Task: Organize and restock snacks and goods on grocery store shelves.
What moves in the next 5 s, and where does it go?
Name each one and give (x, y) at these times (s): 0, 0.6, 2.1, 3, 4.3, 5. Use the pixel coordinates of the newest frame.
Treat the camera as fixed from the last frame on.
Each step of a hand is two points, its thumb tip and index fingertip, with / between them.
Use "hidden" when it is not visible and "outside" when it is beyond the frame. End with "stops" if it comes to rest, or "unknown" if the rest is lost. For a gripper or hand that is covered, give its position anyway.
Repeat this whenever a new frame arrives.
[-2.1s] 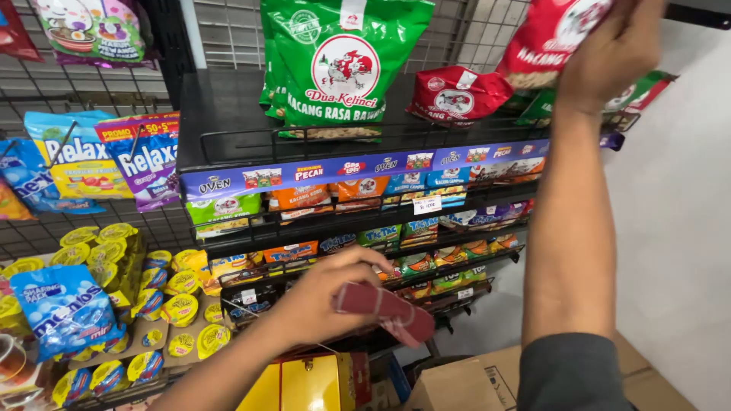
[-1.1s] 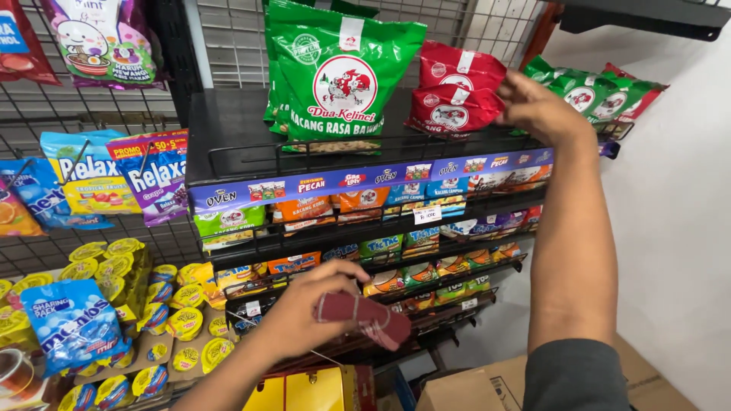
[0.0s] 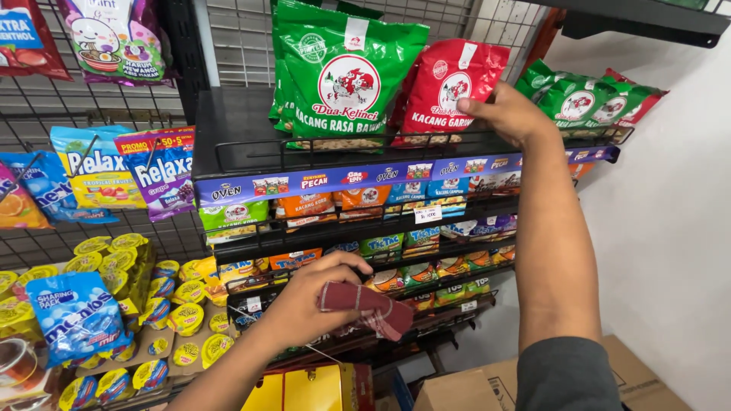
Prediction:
small green Kacang Rasa Bawang peanut bag: (573, 103) (573, 103) (567, 110) (510, 106) stops
small green Kacang Rasa Bawang peanut bag: (614, 105) (614, 105) (614, 105) (614, 105) (527, 63) (516, 57)
left hand: (360, 318)/(356, 293) (361, 317)/(359, 294) (351, 324)/(346, 303) (354, 327)/(349, 305) stops
right hand: (463, 95)/(460, 88) (455, 84)/(448, 89) (593, 93)/(575, 72) (515, 85)/(514, 69) (534, 58)/(543, 48) (528, 56)/(533, 54)

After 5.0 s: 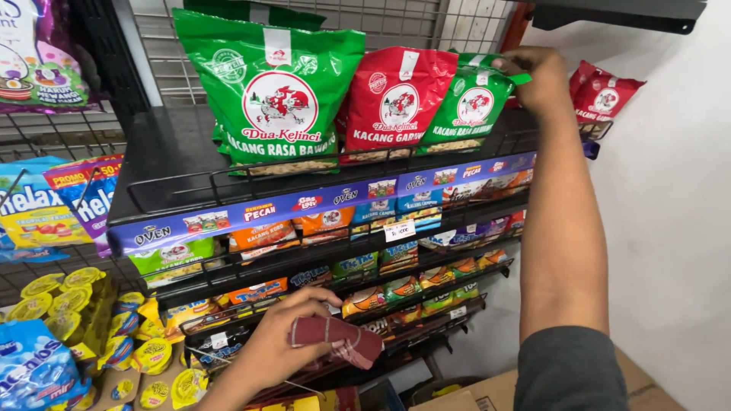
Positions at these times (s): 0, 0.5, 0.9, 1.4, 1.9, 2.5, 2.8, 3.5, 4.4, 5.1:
maroon checked cloth: (338, 339) (345, 339) (325, 354) (319, 350) (326, 355) (327, 365) (324, 367) (319, 362) hidden hidden
small red peanut bag: (604, 99) (604, 99) (604, 99) (582, 99) (586, 105) (524, 117) (518, 118) (526, 118) (535, 115) (535, 115)
small red peanut bag: (583, 76) (583, 76) (583, 76) (583, 76) (583, 76) hidden hidden hidden hidden (524, 76)
left hand: (336, 348)/(331, 330) (341, 349)/(334, 330) (314, 345)/(320, 347) (322, 344)/(323, 349) (319, 345)/(321, 351) (318, 354)/(322, 360) (320, 355)/(325, 359) (314, 352)/(318, 357) (318, 346)/(314, 350) (321, 342)/(318, 347)
right hand: (498, 61)/(503, 58) (543, 75)/(533, 48) (621, 84)/(621, 52) (584, 82)/(594, 73) (608, 77)/(606, 85) (536, 89)/(524, 83) (524, 102)/(510, 84) (541, 102)/(518, 91) (559, 112)/(564, 104) (544, 76)/(543, 65)

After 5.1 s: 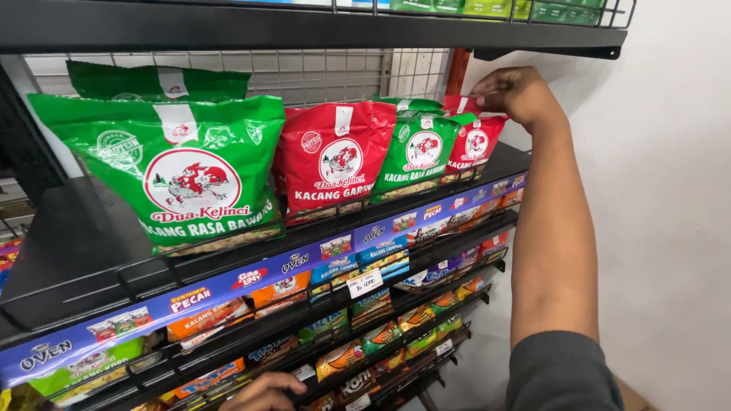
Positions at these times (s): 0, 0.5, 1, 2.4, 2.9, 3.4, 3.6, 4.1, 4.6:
maroon checked cloth: hidden outside outside (157, 205) (141, 224) (5, 204) (36, 121) (67, 11) (3, 201)
left hand: (290, 409)/outside (287, 410)/outside outside/(288, 404) (173, 230)/(172, 211) (146, 250)/(156, 246) (24, 220)/outside (66, 155)/outside (105, 39)/(62, 20) (72, 289)/outside
right hand: (481, 106)/(479, 95) (525, 81)/(519, 74) unknown

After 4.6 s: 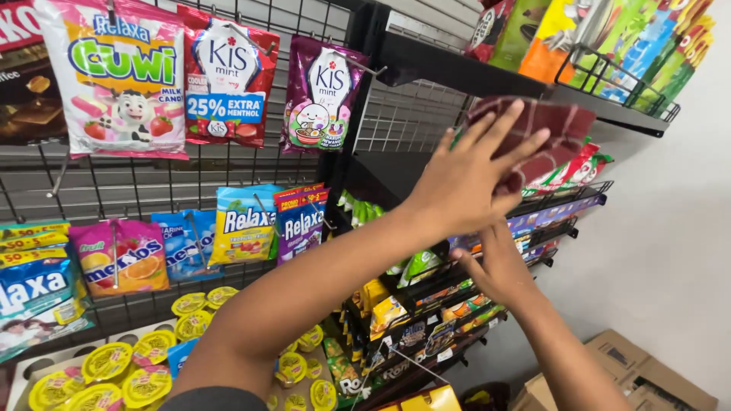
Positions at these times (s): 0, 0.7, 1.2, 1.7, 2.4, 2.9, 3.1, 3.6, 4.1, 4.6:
maroon checked cloth: (539, 137) (497, 254) outside outside (449, 302) (465, 286) (446, 294) (492, 277) (471, 296) outside
yellow cardboard box on a string: (420, 402) (420, 402) (420, 402) (420, 402) (429, 393) (416, 402) (415, 406) outside (406, 407) (386, 410)
left hand: (517, 186)/(535, 119) (470, 243)/(473, 230) (405, 404)/(408, 381) outside outside outside outside outside outside outside
right hand: (454, 252)/(473, 209) (561, 323)/(508, 263) outside/(448, 402) outside (448, 299)/(453, 292) (462, 280)/(462, 278) (449, 287)/(451, 284) (493, 270)/(495, 271) (471, 291)/(472, 289) outside

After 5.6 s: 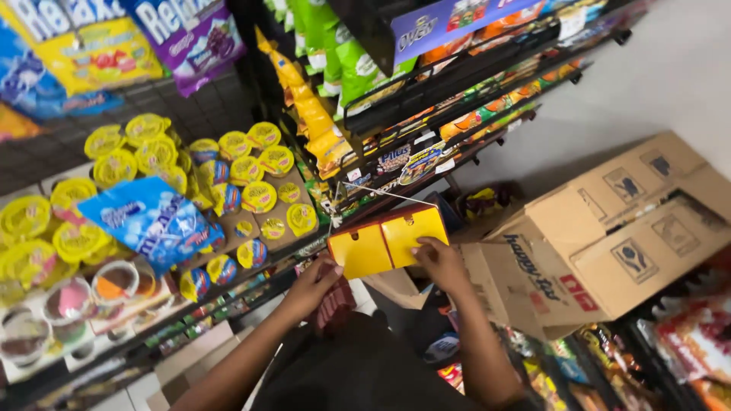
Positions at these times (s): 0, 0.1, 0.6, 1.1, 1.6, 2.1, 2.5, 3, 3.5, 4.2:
maroon checked cloth: (331, 297) (322, 300) (337, 294) (385, 297) (395, 296) (395, 297) (391, 298) (394, 299) (394, 308) (330, 283)
left hand: (338, 272)/(336, 268) (333, 273)/(332, 269) (346, 258)/(343, 261) (383, 260)/(381, 264) (392, 259)/(390, 264) (394, 261)/(392, 267) (389, 261)/(387, 267) (393, 263)/(391, 270) (395, 273)/(394, 279) (306, 266)/(310, 262)
right hand: (415, 250)/(421, 241) (430, 243)/(431, 238) (577, 89)/(580, 89) (547, 52)/(564, 51) (569, 42)/(573, 39) (563, 47)/(561, 45) (570, 46)/(570, 41) (609, 41)/(598, 48) (695, 54)/(659, 80) (336, 291)/(331, 264)

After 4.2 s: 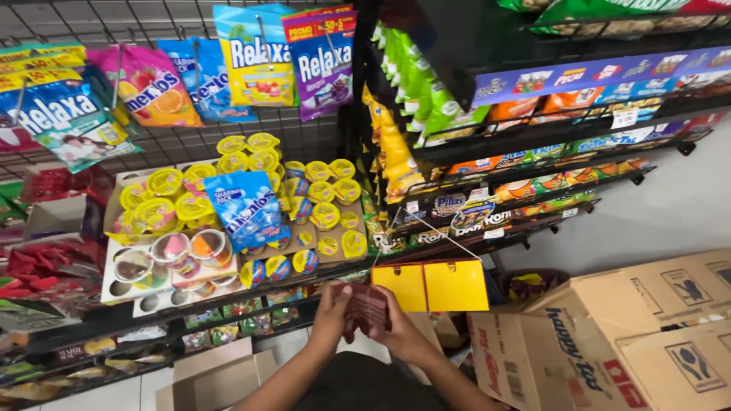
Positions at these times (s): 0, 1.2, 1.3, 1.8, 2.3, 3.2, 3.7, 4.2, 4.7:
maroon checked cloth: (365, 309) (395, 321) (394, 319) (399, 315) (403, 316) (415, 243) (407, 242) (407, 259) (410, 284)
yellow snack packet: (403, 179) (396, 169) (398, 169) (396, 164) (397, 166) stops
left hand: (347, 286)/(350, 285) (398, 186)/(387, 172) (399, 189)/(388, 173) (398, 186)/(385, 175) (401, 188)/(386, 181) (401, 184)/(386, 166) (402, 182)/(390, 161) (396, 192)/(388, 162) (384, 183)/(382, 175)
right hand: (371, 317)/(370, 291) (402, 316)/(407, 304) (402, 313)/(406, 302) (407, 308)/(412, 297) (411, 309)/(415, 298) (415, 238)/(423, 188) (409, 231)/(423, 185) (412, 247)/(429, 201) (416, 275)/(426, 228)

